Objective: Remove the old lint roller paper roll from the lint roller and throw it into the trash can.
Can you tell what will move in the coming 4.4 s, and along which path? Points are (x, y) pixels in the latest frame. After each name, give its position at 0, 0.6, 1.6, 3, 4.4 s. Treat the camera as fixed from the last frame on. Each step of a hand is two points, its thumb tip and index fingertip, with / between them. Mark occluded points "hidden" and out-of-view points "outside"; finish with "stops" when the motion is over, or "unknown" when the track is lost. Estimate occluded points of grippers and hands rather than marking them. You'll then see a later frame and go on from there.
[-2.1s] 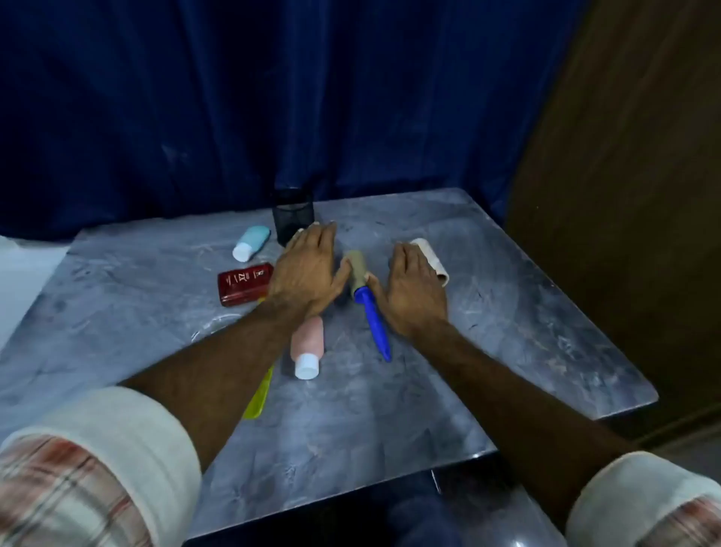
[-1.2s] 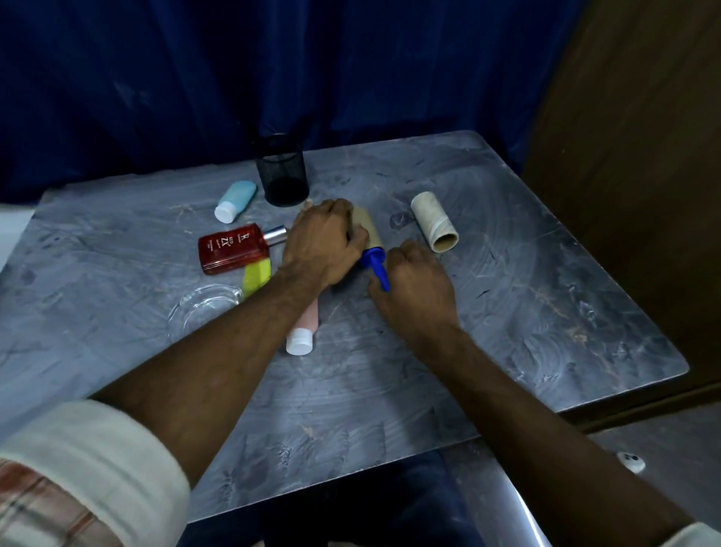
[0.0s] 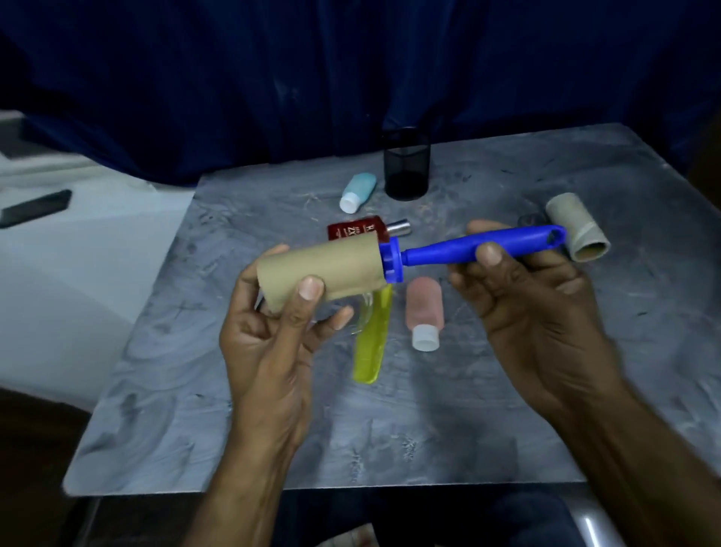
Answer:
blue plastic lint roller handle: (434, 254) (374, 277) (289, 328) outside outside
brown cardboard roll: (321, 272) (289, 306) (93, 439) outside outside
left hand: (311, 284)/(291, 251) (281, 311)/(256, 288) (59, 468)/(64, 408) outside outside
right hand: (487, 260)/(478, 234) (414, 261)/(409, 260) (349, 298)/(347, 300) outside/(56, 541) outside

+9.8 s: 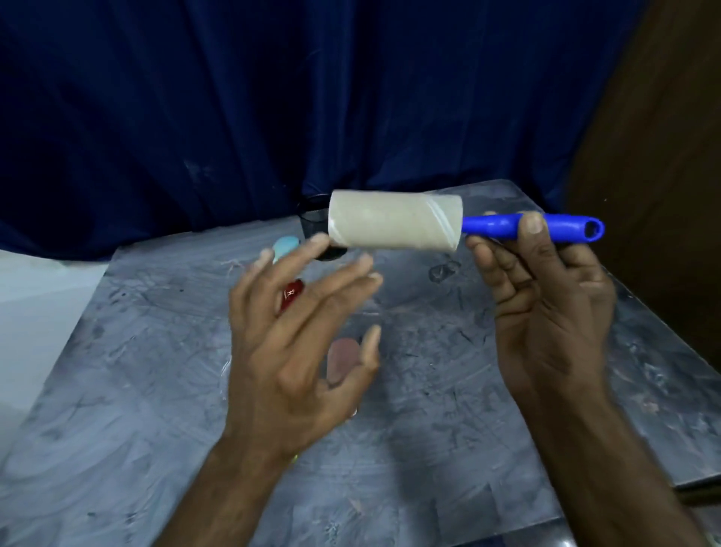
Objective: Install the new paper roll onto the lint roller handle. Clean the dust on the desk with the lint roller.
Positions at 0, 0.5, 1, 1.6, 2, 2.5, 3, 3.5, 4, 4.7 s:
blue plastic lint roller handle: (487, 226) (471, 252) (449, 291) (445, 310) (444, 323) (433, 335) (435, 343) (491, 324) (572, 312) (596, 315)
cream paper roll with white stripe: (395, 221) (379, 246) (385, 245) (420, 271) (420, 287) (410, 300) (409, 305) (469, 287) (557, 279) (582, 281)
left hand: (368, 320)/(367, 278) (360, 234)/(384, 235) (381, 244)/(397, 246) (386, 297)/(371, 249) (382, 272)/(386, 241) (386, 273)/(385, 245) stops
right hand: (531, 222)/(521, 219) (518, 263)/(515, 239) (476, 321)/(482, 299) (445, 322)/(458, 328) (444, 331)/(459, 336) (436, 348)/(449, 350) (432, 354)/(444, 350) (489, 330)/(503, 334) (570, 320)/(581, 327) (594, 323)/(606, 329)

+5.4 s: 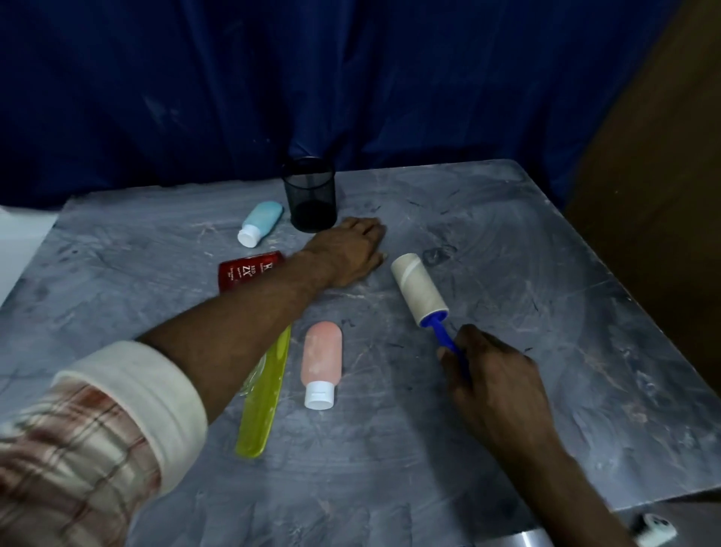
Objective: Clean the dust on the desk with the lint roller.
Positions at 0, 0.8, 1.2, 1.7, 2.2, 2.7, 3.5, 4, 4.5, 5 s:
blue plastic lint roller handle: (440, 332) (489, 320) (571, 317) (631, 325) (565, 318) (450, 330) (414, 344) (481, 324) (574, 321) (602, 325)
cream paper roll with white stripe: (419, 289) (471, 279) (557, 276) (622, 285) (552, 277) (428, 288) (389, 303) (462, 283) (562, 280) (591, 285)
right hand: (446, 351)/(459, 355) (494, 340)/(510, 353) (571, 328)/(586, 345) (628, 335)/(636, 352) (569, 339)/(588, 353) (455, 351)/(472, 358) (420, 367)/(434, 376) (489, 342)/(503, 355) (575, 337)/(588, 351) (599, 343)/(608, 353)

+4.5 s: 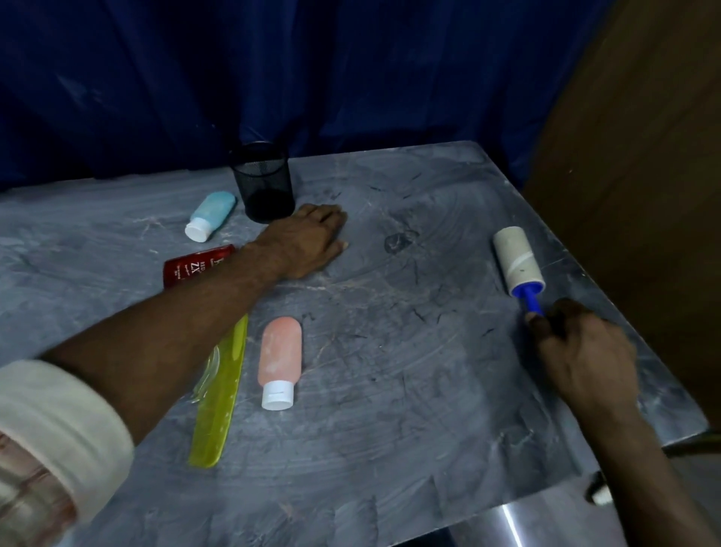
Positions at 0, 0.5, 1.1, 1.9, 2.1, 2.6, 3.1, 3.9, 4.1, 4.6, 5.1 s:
blue plastic lint roller handle: (531, 300) (557, 302) (434, 310) (379, 337) (367, 345) (452, 313) (543, 303) (545, 302) (518, 301) (421, 313) (401, 316)
cream paper roll with white stripe: (518, 259) (542, 263) (421, 267) (367, 293) (354, 301) (439, 270) (526, 265) (529, 265) (504, 263) (412, 272) (400, 276)
right hand: (532, 315)/(544, 329) (555, 319)/(563, 329) (439, 327)/(454, 337) (388, 360)/(405, 367) (372, 368)/(390, 373) (457, 329)/(473, 342) (541, 315)/(552, 329) (544, 314)/(552, 320) (516, 315)/(527, 324) (425, 325)/(441, 334) (405, 328)/(422, 337)

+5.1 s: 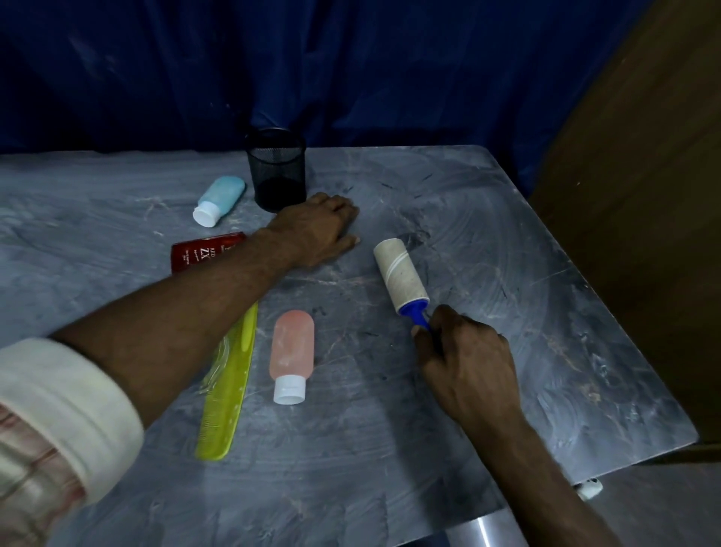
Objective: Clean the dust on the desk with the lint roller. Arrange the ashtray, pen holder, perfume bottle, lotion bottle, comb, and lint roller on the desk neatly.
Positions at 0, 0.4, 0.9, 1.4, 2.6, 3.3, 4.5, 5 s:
blue plastic lint roller handle: (418, 317) (418, 316) (390, 325) stops
clear glass ashtray: (213, 365) (213, 365) (213, 365) (213, 365) (40, 279) (48, 276) (39, 279) (31, 277)
left hand: (357, 238)/(353, 204) (357, 235)/(352, 203) (280, 200)/(297, 177) (143, 284)/(152, 280) outside outside outside (6, 231)/outside
right hand: (419, 328)/(436, 339) (414, 323)/(436, 333) (365, 299)/(386, 301) (265, 305)/(280, 303) (58, 253)/(61, 242) (68, 249)/(73, 240) (85, 254)/(91, 246) (125, 166)/(145, 159)

